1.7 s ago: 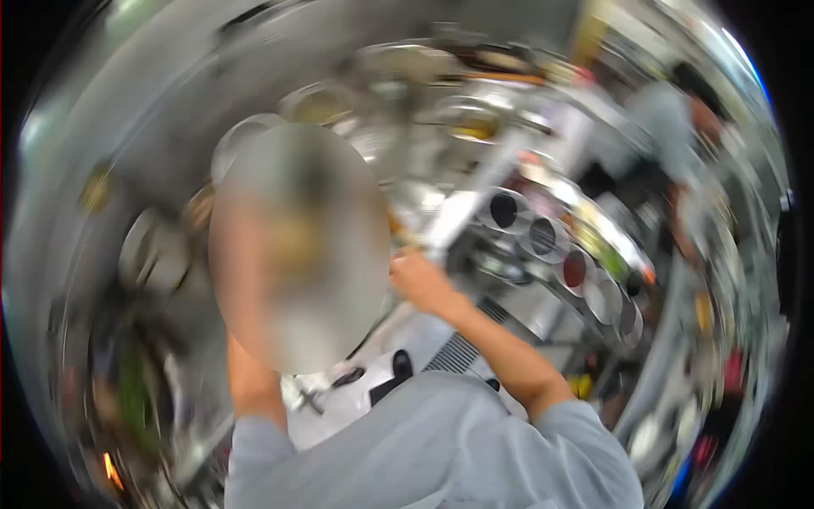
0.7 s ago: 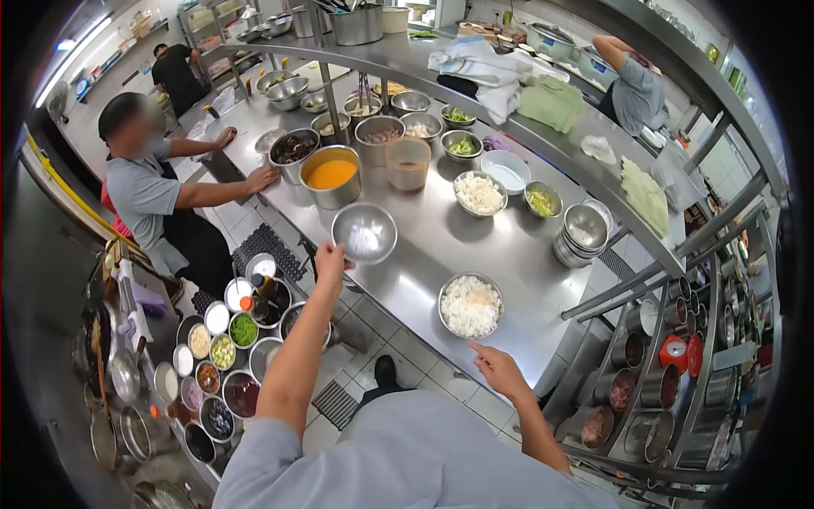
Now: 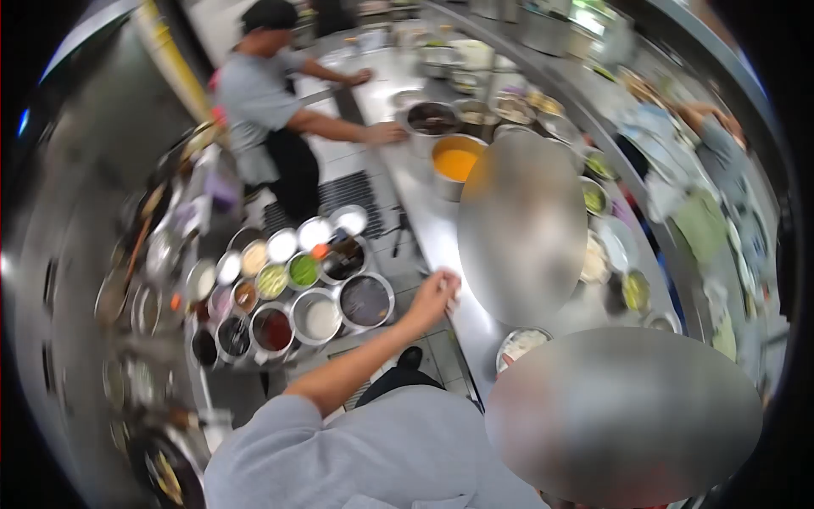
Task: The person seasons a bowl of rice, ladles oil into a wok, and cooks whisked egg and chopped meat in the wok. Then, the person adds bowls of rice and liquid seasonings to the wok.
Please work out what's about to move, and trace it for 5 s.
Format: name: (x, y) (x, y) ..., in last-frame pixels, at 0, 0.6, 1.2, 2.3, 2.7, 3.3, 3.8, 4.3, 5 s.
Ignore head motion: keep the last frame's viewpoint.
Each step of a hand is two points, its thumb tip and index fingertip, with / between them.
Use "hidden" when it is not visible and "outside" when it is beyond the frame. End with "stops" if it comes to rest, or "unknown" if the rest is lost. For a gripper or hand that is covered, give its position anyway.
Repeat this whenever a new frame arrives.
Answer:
long metal ladle: hidden (166, 490) (157, 473) (170, 465) stops
folded pale yellow cloth: (721, 324) (721, 324) (721, 324) (721, 324) (721, 324) (720, 334) (586, 392) (250, 508) (175, 508)
left hand: (456, 281)/(456, 281) (278, 491)/(278, 491) outside (243, 500)/(238, 491) (266, 480)/(265, 469) (400, 498)/(407, 485) outside/(339, 497) outside outside
right hand: (503, 377)/(503, 360) (299, 447)/(274, 440) (174, 468)/(161, 462) (279, 455)/(270, 445) (434, 469)/(437, 457) (717, 406)/(718, 405) (550, 472)/(554, 461) outside (172, 498)/(166, 499)

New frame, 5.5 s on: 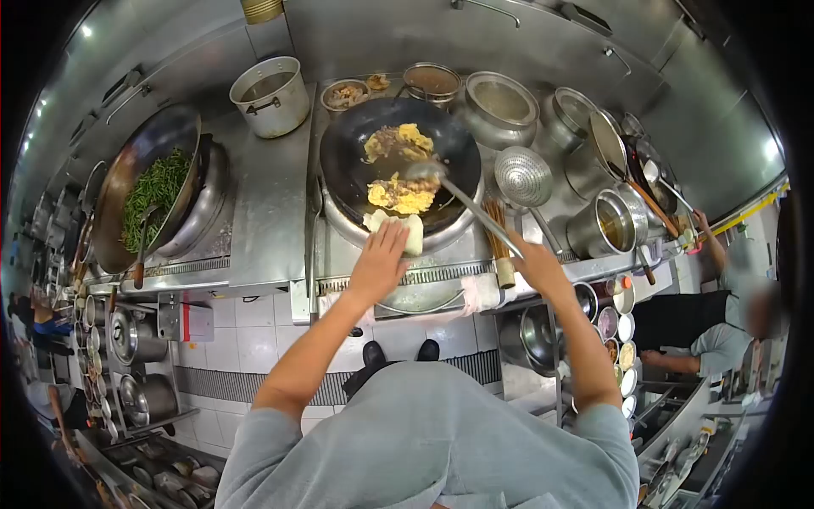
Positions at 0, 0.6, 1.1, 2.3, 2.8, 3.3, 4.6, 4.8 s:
steel rice bowl: outside outside outside outside outside outside outside (517, 472)
black wok: (399, 163) (401, 162) (402, 187) (410, 211) (411, 248) (431, 268) (426, 286) (426, 286)
long metal ladle: (473, 207) (467, 215) (467, 213) (530, 236) hidden hidden hidden (532, 253)
folded pale yellow cloth: (396, 230) (409, 229) (403, 281) (440, 319) (443, 366) (453, 378) (434, 381) (434, 381)
left hand: (409, 258)/(406, 233) (426, 234)/(416, 229) (420, 279)/(409, 275) (457, 320)/(443, 321) (456, 376)/(445, 367) (462, 397)/(458, 379) outside (501, 465)/(496, 461)
right hand: (511, 255)/(509, 228) (506, 274)/(506, 243) (505, 275)/(504, 242) (532, 293)/(545, 273) (495, 422)/(502, 407) outside outside outside

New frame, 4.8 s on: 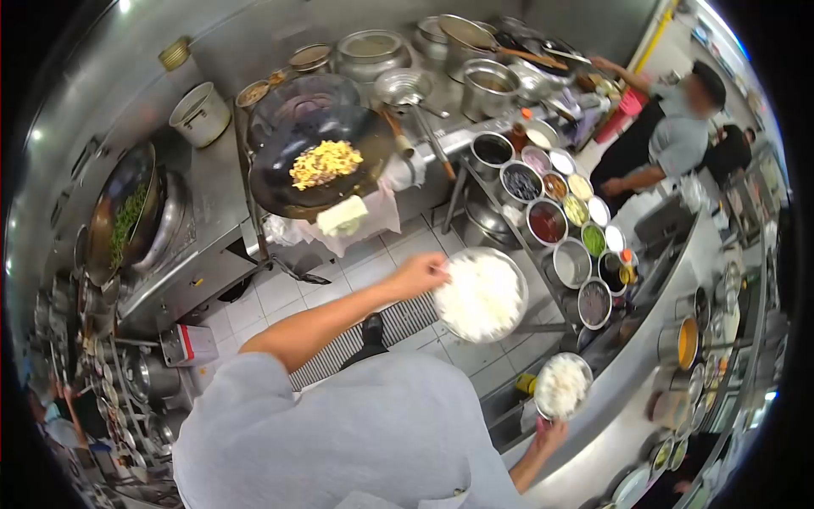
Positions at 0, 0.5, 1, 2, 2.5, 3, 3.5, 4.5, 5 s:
steel rice bowl: (481, 294) (267, 115) (260, 136) (431, 158) (608, 436) (639, 432) stops
steel rice bowl: (562, 386) (422, 141) (337, 136) (434, 155) (612, 436) (643, 434) stops
steel bowl of chopped lettuce: outside outside outside outside outside outside outside (549, 472) (549, 472)
bluish-white shallow dish: (632, 487) (632, 487) (632, 487) (632, 487) (632, 487) (632, 487) (630, 487) (589, 475) (586, 477)
left hand: (446, 278)/(438, 277) (266, 137)/(267, 133) (260, 153)/(262, 148) (334, 120)/(337, 115) (508, 242)/(508, 238) (578, 355)/(586, 351) (588, 435)/(600, 435) (573, 451)/(562, 453) (510, 444)/(507, 450)
right hand: (557, 416)/(561, 412) (440, 164)/(440, 162) (362, 134)/(357, 131) (456, 188)/(456, 180) (598, 459)/(598, 459) (592, 479)/(599, 484) (617, 496)/(623, 499) (576, 456)/(579, 461) (379, 439)/(385, 447)

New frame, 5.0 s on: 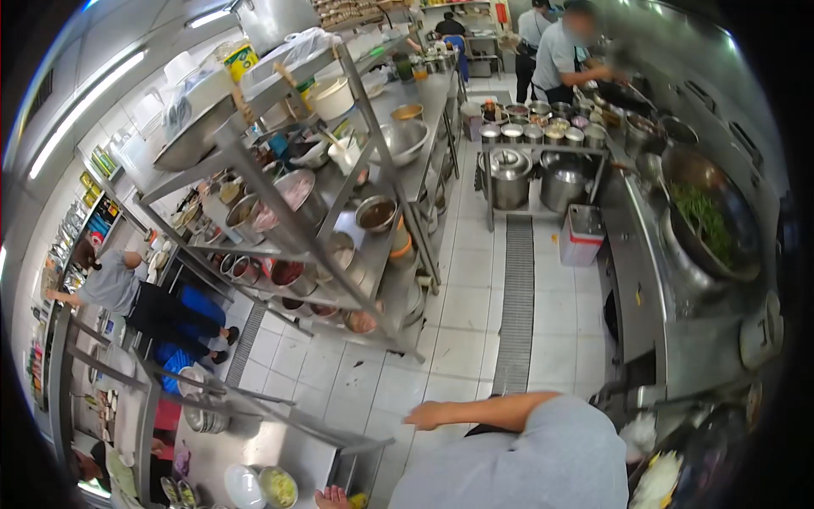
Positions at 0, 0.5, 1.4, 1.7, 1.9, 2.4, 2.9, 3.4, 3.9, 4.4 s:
white serving plate: hidden hidden hidden hidden (339, 45) (332, 53) (329, 46) (388, 68) (440, 229) (298, 404)
left hand: (329, 488)/(326, 480) (399, 420)/(400, 420) (401, 332)/(397, 336) unknown
right hand: (419, 429)/(408, 425) (519, 223)/(512, 211) (375, 52)/(366, 43) unknown

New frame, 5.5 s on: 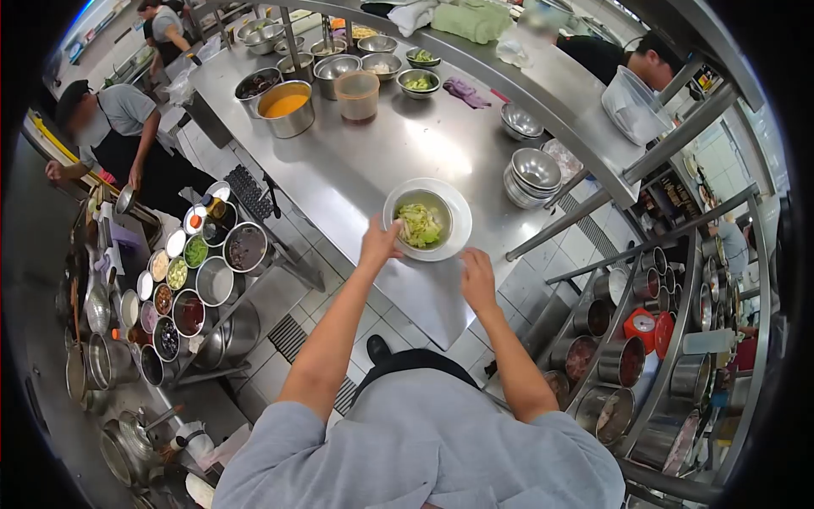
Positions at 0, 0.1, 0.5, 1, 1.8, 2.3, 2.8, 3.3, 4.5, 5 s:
white serving plate: (429, 219) (429, 219) (438, 213) hidden hidden hidden hidden hidden (254, 308) hidden
dark sauce bottle with orange cap: (207, 229) (207, 229) (207, 229) (207, 229) (207, 229) (173, 256) (127, 299) (156, 500) (161, 413) (178, 221)
left hand: (391, 229)/(378, 216) (375, 237)/(359, 220) (329, 367)/(324, 359) (378, 472)/(373, 470) (307, 507)/(301, 505) (278, 483)/(270, 481) (215, 473)/(206, 465) outside/(181, 501) outside (219, 503)/(212, 507)
right hand: (466, 270)/(460, 258) (472, 273)/(473, 259) (456, 228)/(450, 235) (386, 333)/(375, 323) (236, 340)/(219, 324) (193, 239)/(191, 228) (114, 294)/(85, 271) outside/(150, 507) (149, 431)/(140, 416) (178, 240)/(178, 216)

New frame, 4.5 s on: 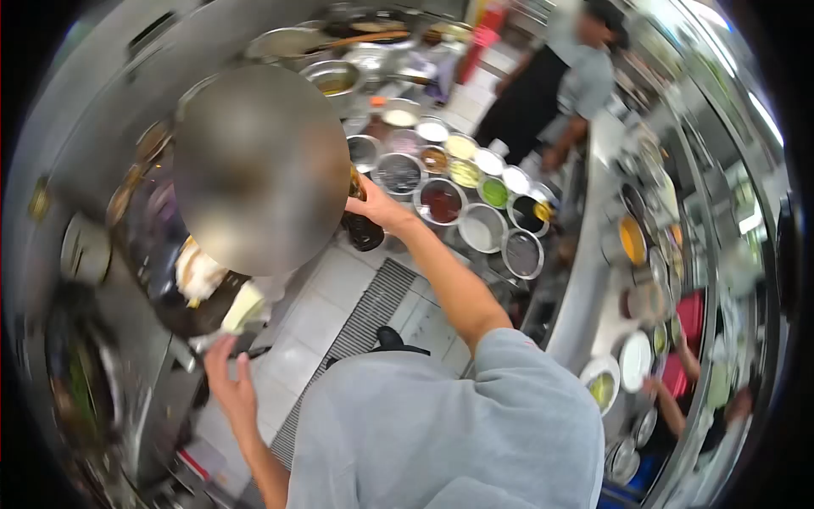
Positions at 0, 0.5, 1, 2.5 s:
black wok: (197, 274) (205, 262) (200, 260) (106, 242)
folded pale yellow cloth: (243, 308) (247, 301) (250, 305) (150, 253)
dark sauce bottle with orange cap: (360, 214) (535, 181) (528, 214) hidden
left hand: (239, 356)/(230, 339) (244, 297)/(230, 284) (247, 288)/(241, 300) (157, 269)/(146, 262)
right hand: (341, 207)/(339, 177) (524, 189)/(544, 183) (505, 212)/(519, 204) (121, 240)/(119, 239)

